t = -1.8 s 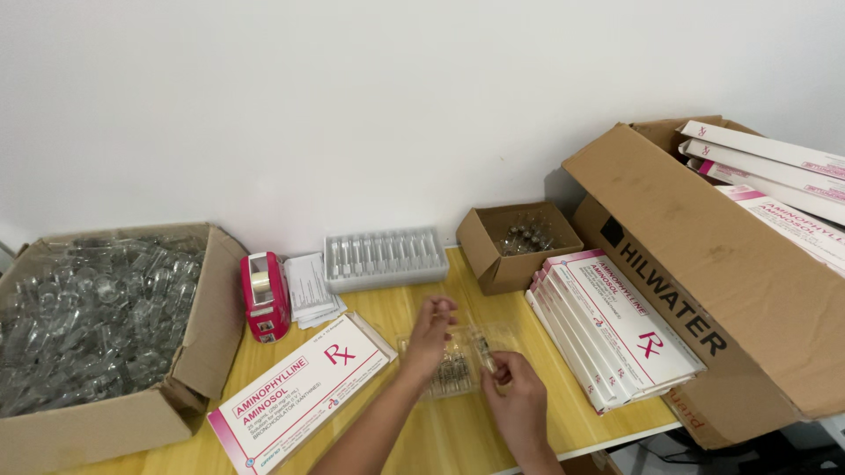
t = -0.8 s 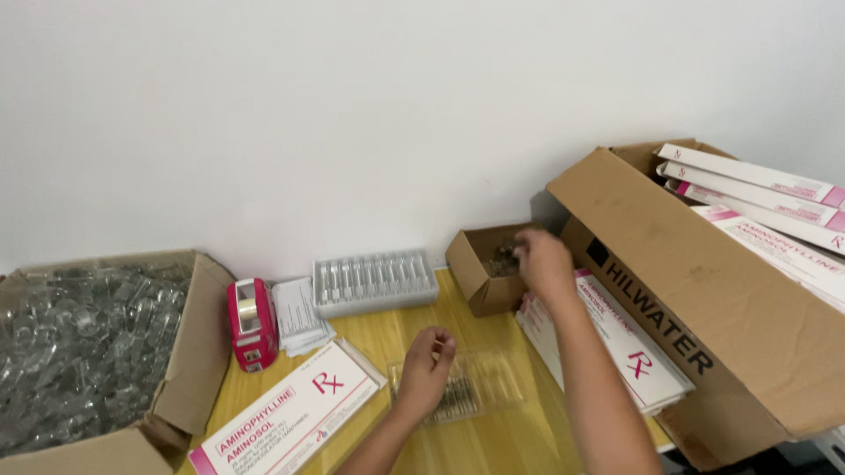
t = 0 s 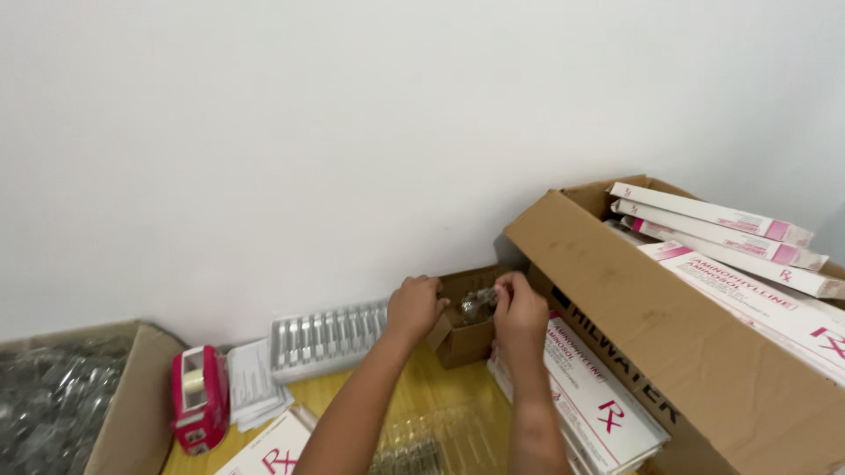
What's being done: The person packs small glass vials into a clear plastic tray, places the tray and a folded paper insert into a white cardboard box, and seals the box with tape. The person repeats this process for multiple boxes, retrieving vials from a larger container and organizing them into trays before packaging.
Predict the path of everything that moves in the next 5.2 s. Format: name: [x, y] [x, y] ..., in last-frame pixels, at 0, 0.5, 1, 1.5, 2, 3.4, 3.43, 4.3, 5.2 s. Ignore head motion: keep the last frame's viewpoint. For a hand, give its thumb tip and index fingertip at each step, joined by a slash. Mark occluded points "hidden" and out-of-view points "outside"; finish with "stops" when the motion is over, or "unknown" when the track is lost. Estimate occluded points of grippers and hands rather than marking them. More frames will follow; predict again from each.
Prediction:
small glass vial: [478, 301] [478, 339] [443, 426] [438, 445] hidden hidden hidden hidden hidden
small glass vial: hidden hidden hidden [428, 289] [425, 405] [459, 437] [460, 439] hidden hidden
left hand: [443, 302]/[433, 293] [445, 283]/[442, 280] [443, 294]/[440, 289] [401, 296]/[400, 298] [409, 387]/[412, 388] [444, 441]/[430, 410] [446, 432]/[432, 401] [469, 312]/[469, 308] [469, 302]/[469, 305]
right hand: [500, 286]/[502, 284] [497, 310]/[493, 305] [436, 404]/[435, 403] [430, 417]/[424, 397] [438, 425]/[443, 401] [461, 440]/[466, 422] [468, 424]/[473, 407] [505, 281]/[501, 281] [517, 254]/[516, 251]

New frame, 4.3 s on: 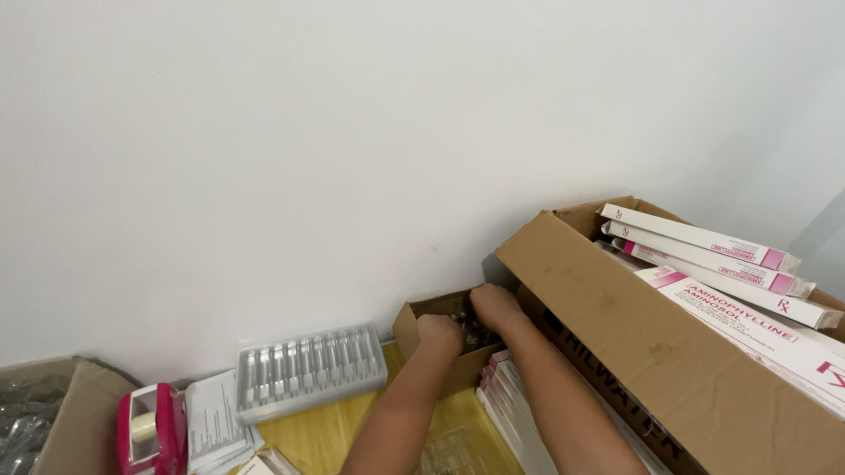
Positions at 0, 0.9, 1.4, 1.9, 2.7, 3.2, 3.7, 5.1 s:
small glass vial: hidden [485, 310] [457, 453] outside hidden hidden hidden hidden
small glass vial: hidden hidden [415, 317] [396, 440] outside outside stops
left hand: [450, 339]/[449, 335] [450, 331]/[449, 334] [386, 305]/[391, 308] [368, 418]/[377, 421] outside outside outside outside/[394, 441]
right hand: [487, 307]/[483, 307] [503, 288]/[502, 285] [454, 427]/[448, 419] [441, 440]/[440, 428] outside/[475, 474] outside outside/[475, 467] outside/[479, 465]

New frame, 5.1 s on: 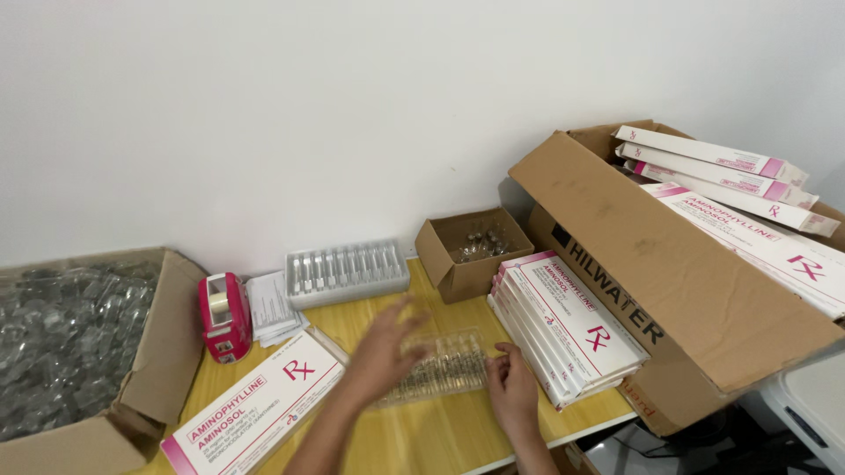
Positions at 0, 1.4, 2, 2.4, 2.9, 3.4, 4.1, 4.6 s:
folded paper insert: [268, 298] [265, 290] [265, 293] [344, 321] [373, 302] [353, 311] [367, 318] [366, 300]
left hand: [428, 353]/[426, 317] [268, 315]/[265, 312] [258, 301]/[260, 303] [326, 285]/[330, 273] [359, 314]/[348, 287] [361, 311]/[339, 299] [368, 322]/[346, 302] [332, 306]/[309, 287]
right hand: [489, 359]/[497, 347] [403, 359]/[401, 350] [403, 359]/[401, 349] [369, 306]/[368, 296] [389, 293]/[386, 282] [377, 306]/[361, 316] [378, 314]/[376, 307] [399, 287]/[401, 291]

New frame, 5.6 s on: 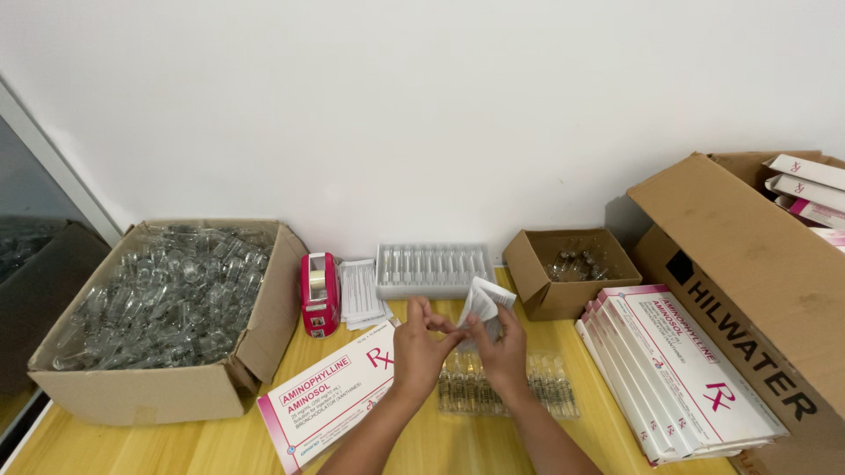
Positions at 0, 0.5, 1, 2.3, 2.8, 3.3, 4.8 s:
folded paper insert: [483, 309] [458, 324] [466, 351] [475, 376] [481, 370] [504, 345] [490, 358]
left hand: [466, 329]/[432, 316] [417, 296]/[426, 302] [465, 352]/[471, 321] [457, 413]/[457, 345] [465, 366]/[463, 350] [479, 349]/[477, 338] [405, 409]/[404, 347]
right hand: [471, 317]/[475, 310] [500, 305]/[511, 291] [483, 314]/[494, 291] [478, 392]/[472, 366] [488, 385]/[492, 356] [525, 350]/[523, 350] [481, 382]/[487, 362]

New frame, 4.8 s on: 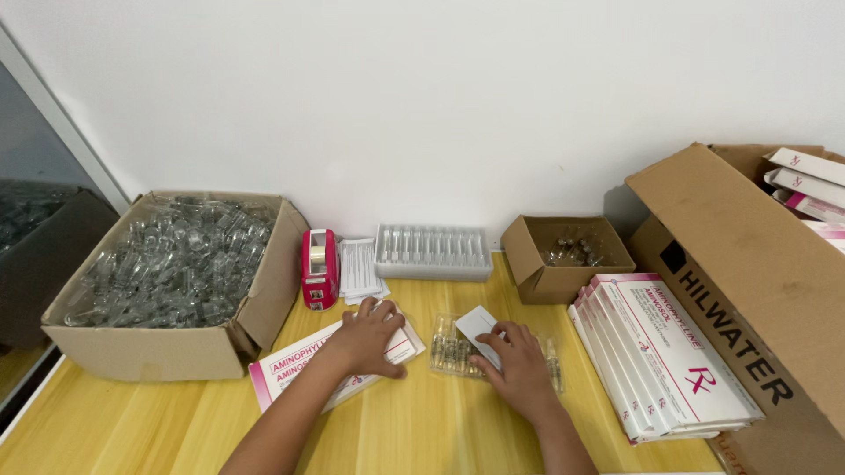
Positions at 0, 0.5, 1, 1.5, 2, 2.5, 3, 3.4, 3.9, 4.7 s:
clear plastic vial tray: [494, 354] [494, 354] [494, 354] [494, 354] [494, 354] [494, 354] [498, 356] [487, 353] [486, 356] [456, 380]
folded paper insert: [483, 334] [507, 346] [507, 346] [507, 346] [507, 346] [507, 346] [477, 351] [467, 349] [460, 357] [447, 387]
white and pink aminophylline box: [337, 362] [344, 365] [350, 362] [344, 363] [349, 368] [342, 376] [339, 387] [336, 389] [337, 387] [341, 394]
left hand: [398, 380]/[401, 322] [404, 403]/[418, 382] [409, 417]/[423, 395] [403, 401]/[416, 400] [403, 405]/[413, 405] [397, 416]/[416, 405] [389, 417]/[416, 397] [389, 419]/[419, 403] [391, 418]/[417, 403] [395, 429]/[431, 367]
right hand: [474, 358]/[481, 339] [430, 355]/[434, 343] [435, 342]/[438, 326] [425, 351]/[417, 313] [414, 335]/[403, 308] [432, 329]/[429, 305] [489, 402]/[471, 344] [480, 389]/[462, 344] [474, 393]/[454, 351] [475, 382]/[488, 330]

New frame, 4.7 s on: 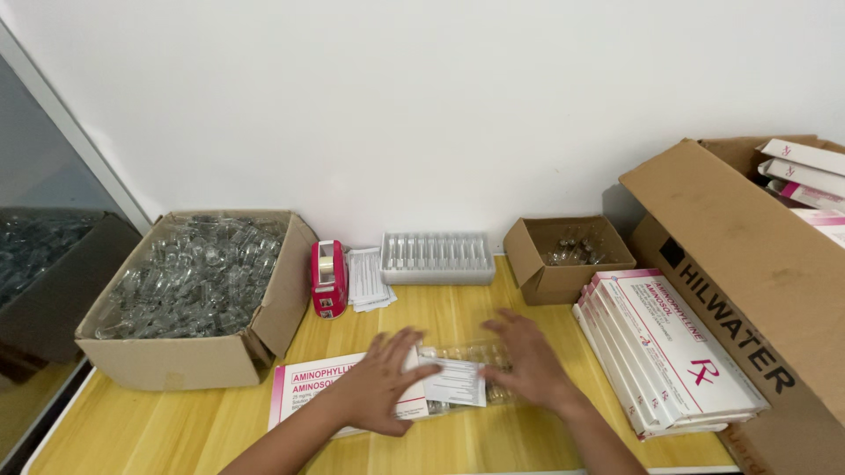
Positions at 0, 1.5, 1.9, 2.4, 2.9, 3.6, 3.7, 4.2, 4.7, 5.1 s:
white and pink aminophylline box: [349, 393] [474, 288] [473, 296] [483, 298] [482, 303] [465, 316] [463, 316] [464, 320] [487, 318] [664, 322]
left hand: [404, 426]/[435, 365] [507, 297]/[435, 229] [506, 287]/[435, 227] [524, 287]/[460, 229] [518, 285]/[464, 236] [451, 266]/[448, 252] [441, 268]/[443, 259] [449, 271]/[436, 268] [472, 314]/[464, 309] [655, 311]/[607, 284]
right hand: [480, 376]/[489, 326] [505, 271]/[494, 252] [494, 263]/[488, 247] [502, 250]/[497, 243] [491, 263]/[494, 255] [490, 282]/[482, 267] [485, 289]/[480, 271] [480, 315]/[506, 279] [521, 345]/[540, 310] [736, 385]/[753, 373]

